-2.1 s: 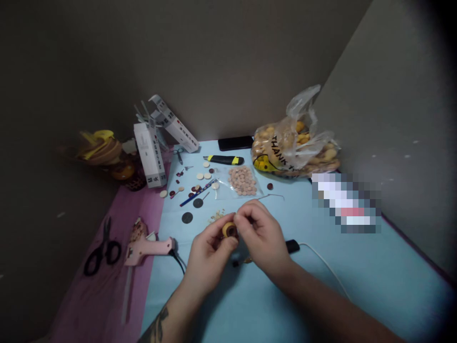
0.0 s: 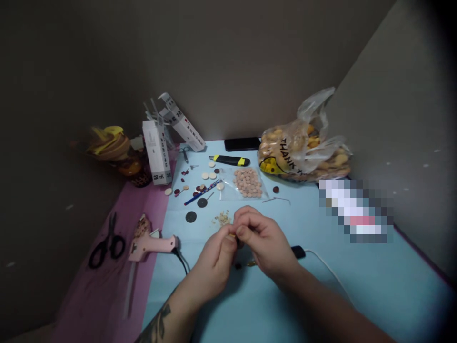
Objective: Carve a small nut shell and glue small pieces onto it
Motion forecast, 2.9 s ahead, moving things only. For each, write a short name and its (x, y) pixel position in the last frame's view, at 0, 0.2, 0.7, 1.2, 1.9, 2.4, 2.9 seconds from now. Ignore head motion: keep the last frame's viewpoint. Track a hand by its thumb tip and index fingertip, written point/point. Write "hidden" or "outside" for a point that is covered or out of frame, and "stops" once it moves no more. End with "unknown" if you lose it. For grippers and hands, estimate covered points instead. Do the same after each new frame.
left hand: (234, 232)/(243, 248) (234, 236)/(249, 249) (220, 233)/(236, 227) (227, 234)/(230, 228) (241, 234)/(242, 230) (235, 240)/(237, 259) (202, 249)/(221, 247)
right hand: (234, 226)/(234, 238) (243, 214)/(243, 228) (243, 236)/(237, 229) (234, 236)/(224, 223) (231, 223)/(237, 221) (206, 188)/(215, 200) (161, 201)/(163, 194)

